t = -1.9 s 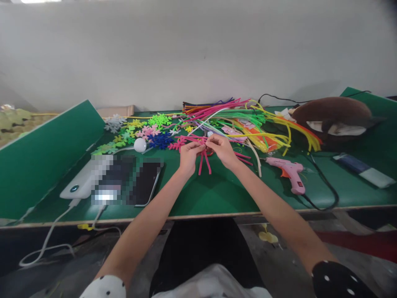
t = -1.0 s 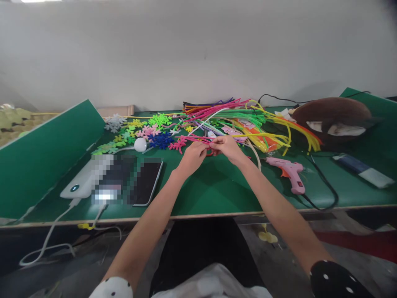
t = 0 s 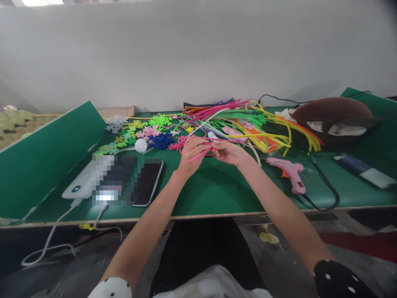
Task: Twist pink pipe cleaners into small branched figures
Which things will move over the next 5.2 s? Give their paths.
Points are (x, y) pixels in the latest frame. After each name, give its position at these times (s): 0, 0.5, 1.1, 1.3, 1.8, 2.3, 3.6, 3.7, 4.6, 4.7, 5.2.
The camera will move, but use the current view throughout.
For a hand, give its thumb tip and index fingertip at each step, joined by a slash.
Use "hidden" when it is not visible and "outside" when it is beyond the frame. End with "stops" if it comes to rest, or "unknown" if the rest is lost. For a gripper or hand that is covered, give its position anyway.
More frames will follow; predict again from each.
left hand: (210, 148)/(211, 150) (209, 148)/(209, 150) (209, 147)/(208, 151) (206, 148)/(204, 153) (204, 145)/(204, 140) (208, 147)/(210, 147) (207, 142)/(205, 151) (206, 144)/(206, 151) (206, 145)/(201, 155) (205, 144)/(198, 153) (204, 146)/(204, 146)

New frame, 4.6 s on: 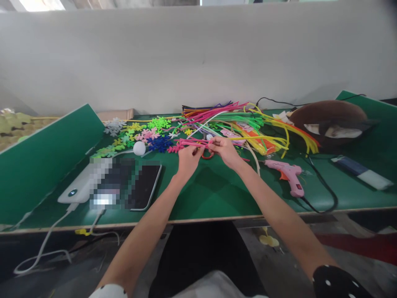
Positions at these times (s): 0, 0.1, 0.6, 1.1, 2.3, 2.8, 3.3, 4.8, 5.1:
left hand: (205, 147)/(199, 158) (204, 147)/(196, 156) (203, 148)/(202, 148) (206, 148)/(206, 154) (201, 148)/(202, 149) (197, 153)/(202, 153) (176, 149)/(178, 142) (203, 149)/(203, 146) (200, 149)/(201, 147)
right hand: (206, 145)/(209, 146) (206, 146)/(208, 148) (209, 142)/(213, 143) (207, 144)/(211, 145) (203, 152)/(203, 153) (208, 150)/(204, 153) (213, 143)/(208, 147) (208, 144)/(202, 140) (208, 144)/(201, 141)

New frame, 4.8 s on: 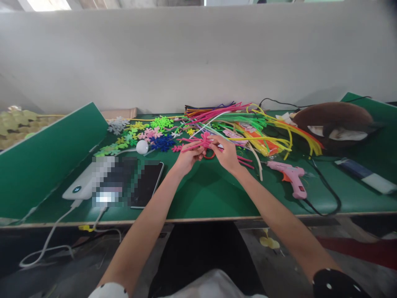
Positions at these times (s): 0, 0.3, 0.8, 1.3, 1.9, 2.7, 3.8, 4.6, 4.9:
left hand: (205, 149)/(206, 146) (203, 149)/(204, 146) (201, 147)/(203, 147) (202, 149)/(202, 149) (202, 140)/(199, 149) (200, 142)/(197, 149) (202, 145)/(203, 144) (206, 148)/(206, 152) (205, 152)/(204, 156)
right hand: (210, 144)/(205, 140) (210, 145)/(204, 141) (209, 146)/(202, 143) (209, 146)/(202, 143) (208, 145)/(202, 141) (210, 145)/(207, 142) (215, 140)/(214, 138) (209, 146)/(207, 149) (209, 146)/(209, 151)

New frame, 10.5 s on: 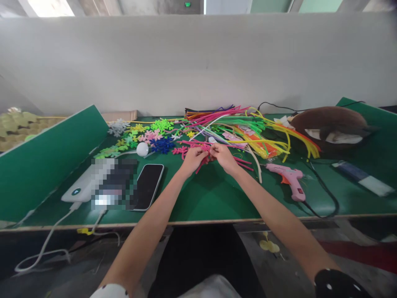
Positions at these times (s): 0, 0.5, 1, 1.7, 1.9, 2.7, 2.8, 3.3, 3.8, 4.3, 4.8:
left hand: (209, 153)/(208, 158) (206, 154)/(206, 160) (206, 157)/(206, 160) (208, 156)/(205, 156) (206, 154)/(205, 156) (203, 160)/(202, 158) (201, 164)/(201, 159) (200, 150)/(200, 154) (206, 153)/(203, 156) (201, 163)/(200, 159) (201, 150)/(201, 155)
right hand: (208, 151)/(210, 153) (208, 150)/(208, 151) (208, 154)/(205, 157) (207, 153)/(209, 154) (207, 154)/(210, 154) (205, 157)/(203, 159) (206, 156)/(201, 161) (203, 152)/(203, 154) (206, 154)/(207, 154) (207, 156)/(200, 162) (205, 149)/(206, 154)

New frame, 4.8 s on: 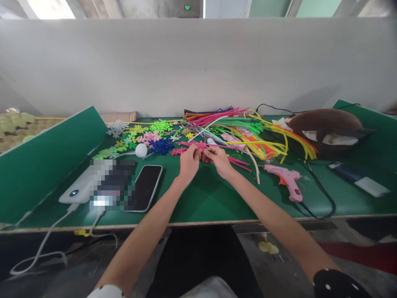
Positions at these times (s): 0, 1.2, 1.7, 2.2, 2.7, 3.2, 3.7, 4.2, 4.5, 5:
left hand: (199, 151)/(199, 156) (203, 156)/(205, 156) (205, 157)/(205, 159) (206, 159)/(205, 160) (205, 156)/(202, 156) (204, 153)/(201, 153) (204, 155)/(202, 155) (205, 154)/(205, 150) stops

